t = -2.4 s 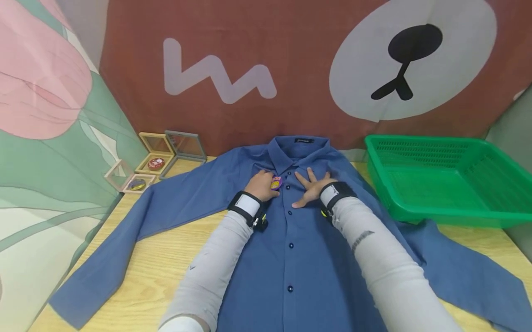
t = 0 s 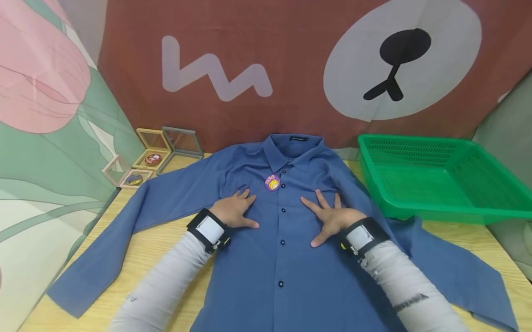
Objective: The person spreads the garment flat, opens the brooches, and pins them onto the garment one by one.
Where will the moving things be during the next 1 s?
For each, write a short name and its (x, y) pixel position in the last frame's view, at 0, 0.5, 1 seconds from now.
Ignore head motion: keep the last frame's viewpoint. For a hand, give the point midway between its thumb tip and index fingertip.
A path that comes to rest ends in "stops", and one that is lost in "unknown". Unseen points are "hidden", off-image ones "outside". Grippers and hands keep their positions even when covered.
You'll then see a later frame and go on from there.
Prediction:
left hand: (259, 211) (255, 202) (236, 190)

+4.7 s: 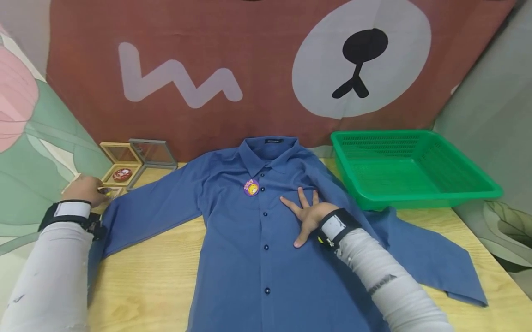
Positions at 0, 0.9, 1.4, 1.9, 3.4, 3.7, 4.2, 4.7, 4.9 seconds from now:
round gray and yellow brooch: hidden (134, 179) (172, 181) (213, 187) (274, 200) (276, 198) (284, 189) (278, 191) (276, 189)
left hand: (104, 196) (141, 180) (176, 181) (218, 185) (280, 197) (280, 192) (274, 195) (276, 200) (276, 199)

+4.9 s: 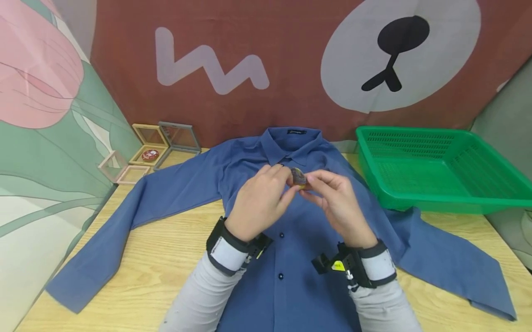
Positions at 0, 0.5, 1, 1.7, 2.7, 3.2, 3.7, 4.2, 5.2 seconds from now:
round gray and yellow brooch: (298, 178) (292, 175) (288, 172) (295, 175) (288, 185) (286, 184) stops
left hand: (297, 187) (298, 186) (291, 184) (287, 186) (291, 178) (288, 178) (285, 176) (285, 172) (283, 179)
right hand: (308, 177) (302, 180) (297, 180) (304, 177) (297, 183) (284, 191) (286, 190) (286, 193) (292, 188)

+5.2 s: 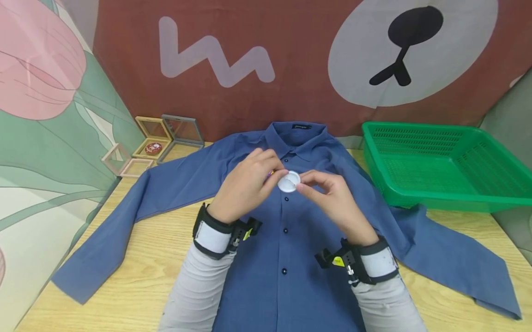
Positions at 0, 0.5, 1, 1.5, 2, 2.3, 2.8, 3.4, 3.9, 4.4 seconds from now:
round gray and yellow brooch: (289, 182) (292, 180) (298, 178) (300, 178) (301, 179) (301, 178) (298, 179) (302, 176) (300, 175) (286, 167)
left hand: (288, 175) (288, 176) (290, 178) (292, 179) (294, 180) (294, 179) (292, 178) (301, 175) (302, 175) (290, 168)
right hand: (297, 185) (302, 180) (308, 174) (303, 176) (301, 177) (301, 177) (302, 177) (306, 175) (304, 174) (300, 167)

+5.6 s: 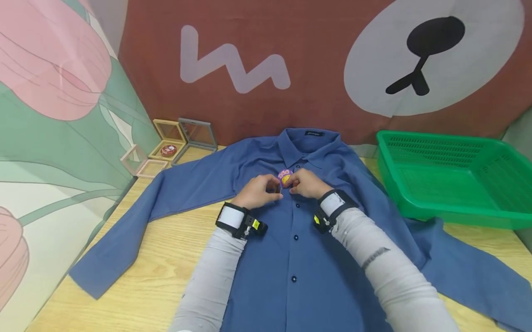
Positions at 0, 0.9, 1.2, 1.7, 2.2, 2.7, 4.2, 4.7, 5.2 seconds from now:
left hand: (284, 191) (282, 190) (283, 185) (285, 186) stops

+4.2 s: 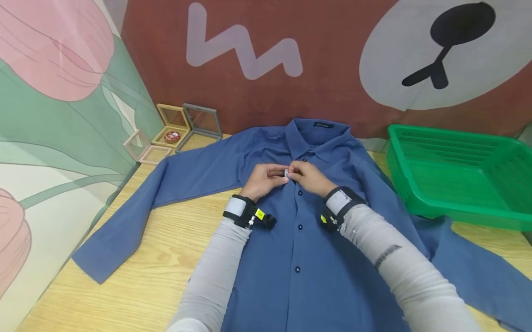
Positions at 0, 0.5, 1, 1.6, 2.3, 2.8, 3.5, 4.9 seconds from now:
round gray and yellow brooch: (286, 173) (289, 175) (289, 176) (289, 177) (291, 188) (293, 189) (288, 190) (288, 190)
left hand: (291, 173) (293, 174) (294, 175) (294, 177) (297, 190) (296, 193) (269, 203) (258, 179)
right hand: (291, 176) (293, 177) (294, 178) (294, 179) (322, 184) (321, 184) (326, 184) (333, 195)

